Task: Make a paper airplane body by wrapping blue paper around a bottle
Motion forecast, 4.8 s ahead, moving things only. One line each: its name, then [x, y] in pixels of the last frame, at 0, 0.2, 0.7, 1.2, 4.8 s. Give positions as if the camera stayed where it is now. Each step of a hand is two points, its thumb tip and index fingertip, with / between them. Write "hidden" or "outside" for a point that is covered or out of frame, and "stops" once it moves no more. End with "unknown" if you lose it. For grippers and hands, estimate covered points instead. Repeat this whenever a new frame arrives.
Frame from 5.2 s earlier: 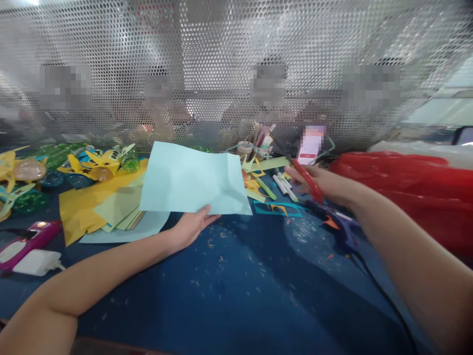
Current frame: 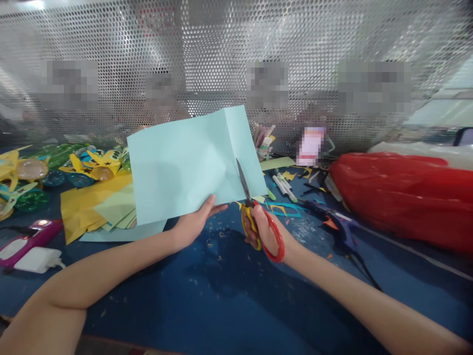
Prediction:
large light blue paper sheet: [192, 166] [193, 167] [186, 172] [200, 179] [187, 237]
red and yellow handled scissors: [254, 215] [254, 215] [252, 214] [257, 209] [271, 216]
left hand: [214, 194]/[222, 197] [214, 193]/[223, 197] [214, 193]/[218, 191] [221, 198]/[233, 218] [204, 189]/[214, 184]

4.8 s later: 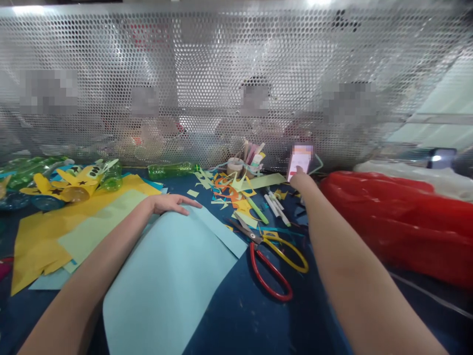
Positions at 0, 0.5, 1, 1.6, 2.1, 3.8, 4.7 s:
large light blue paper sheet: [169, 276] [170, 277] [169, 277] [170, 276] [159, 267] [177, 279] [176, 281]
red and yellow handled scissors: [265, 248] [265, 248] [265, 248] [261, 250] [291, 208] [260, 275] [257, 274]
left hand: [191, 215]/[202, 208] [191, 216]/[202, 208] [191, 215]/[202, 208] [181, 213]/[196, 202] [163, 196]/[180, 179] [180, 213]/[203, 194] [176, 212]/[202, 194]

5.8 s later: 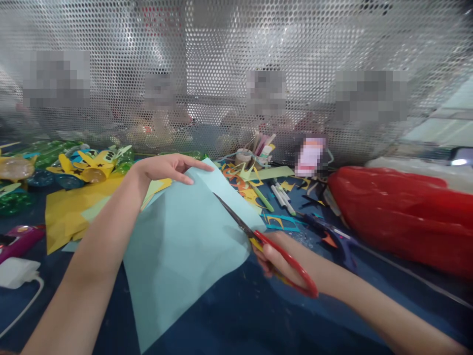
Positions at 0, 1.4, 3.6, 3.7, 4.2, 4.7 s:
large light blue paper sheet: [185, 245] [188, 261] [188, 265] stops
left hand: [194, 184]/[213, 169] [202, 201]/[230, 178] [205, 207]/[235, 182] stops
right hand: [258, 247]/[267, 268] [261, 253]/[260, 267] [263, 256]/[261, 268] [263, 256]/[262, 268] [262, 259]/[267, 267] [262, 254]/[268, 269]

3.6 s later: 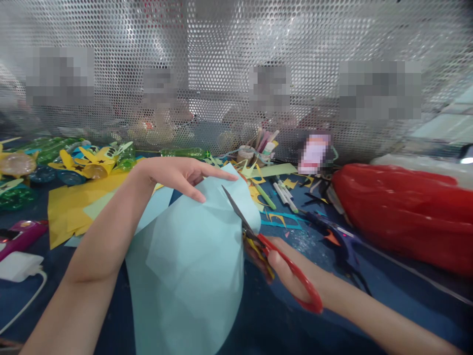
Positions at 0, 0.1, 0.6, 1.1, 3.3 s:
large light blue paper sheet: [189, 261] [189, 261] [190, 261] [192, 261] [188, 274]

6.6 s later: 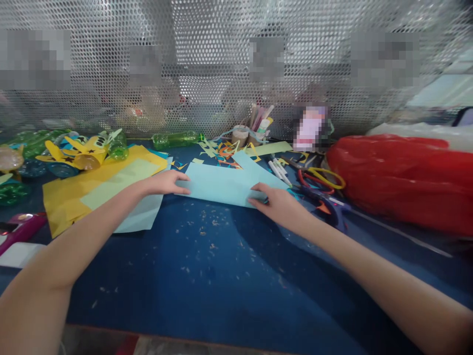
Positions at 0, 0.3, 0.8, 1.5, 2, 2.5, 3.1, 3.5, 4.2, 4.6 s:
large light blue paper sheet: [223, 184] [222, 185] [221, 184] [221, 185] [219, 183] [219, 184] [218, 183] [219, 185] [220, 185] [214, 180]
left hand: [190, 193]/[191, 184] [193, 191]/[192, 181] [193, 191]/[193, 181] [193, 189]/[191, 183] [222, 221]/[230, 201] [223, 223]/[230, 203] [223, 222]/[230, 204] [226, 222]/[213, 202] [215, 206]/[188, 209] [208, 202]/[182, 209]
right hand: [249, 200]/[250, 195] [251, 199]/[252, 189] [253, 201]/[249, 197] [254, 202]/[247, 200] [254, 202]/[246, 200] [252, 201]/[244, 198] [236, 214]/[232, 207] [244, 211]/[249, 215] [267, 219]/[262, 225] [268, 216]/[268, 225]

